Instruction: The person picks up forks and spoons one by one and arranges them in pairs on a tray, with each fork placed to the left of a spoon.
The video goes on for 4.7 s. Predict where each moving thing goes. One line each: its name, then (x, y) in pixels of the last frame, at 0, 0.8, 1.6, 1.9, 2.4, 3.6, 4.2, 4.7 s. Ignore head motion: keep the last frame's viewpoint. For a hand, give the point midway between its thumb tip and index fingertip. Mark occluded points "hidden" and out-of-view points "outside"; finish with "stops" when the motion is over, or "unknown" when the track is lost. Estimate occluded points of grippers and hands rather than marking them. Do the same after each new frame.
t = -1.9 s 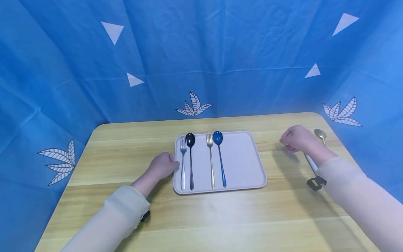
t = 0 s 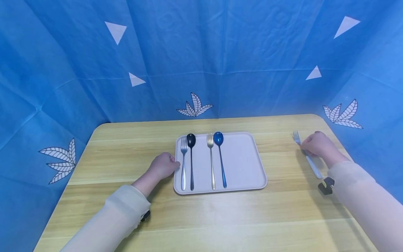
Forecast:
fork with light blue handle: (307, 156) (307, 156) (306, 156) (304, 156) (301, 157) (285, 154) (278, 154) (270, 154)
right hand: (302, 150) (302, 152) (303, 155) (301, 155) (298, 155) (281, 152) (273, 153) (266, 153)

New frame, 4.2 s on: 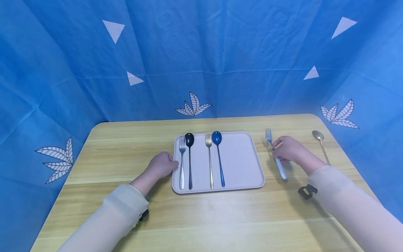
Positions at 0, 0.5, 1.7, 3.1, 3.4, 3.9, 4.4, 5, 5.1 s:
fork with light blue handle: (276, 154) (268, 154) (253, 156) (242, 159) stops
right hand: (271, 152) (264, 152) (248, 153) (239, 157) stops

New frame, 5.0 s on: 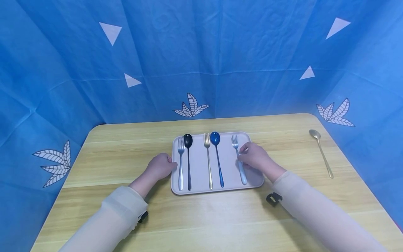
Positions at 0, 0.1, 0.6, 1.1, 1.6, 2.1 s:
right hand: (238, 156) (238, 156) (244, 154) (254, 152) (264, 151) (277, 149)

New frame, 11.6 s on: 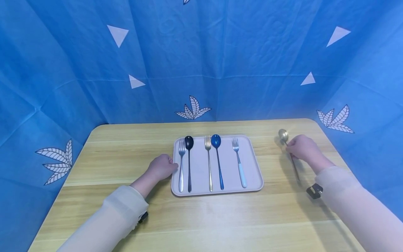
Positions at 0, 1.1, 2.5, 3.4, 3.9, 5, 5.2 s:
gold spoon: (291, 155) (276, 157) (262, 160) (255, 161) (253, 162) stops
right hand: (285, 151) (269, 151) (256, 153) (249, 156) (247, 156) stops

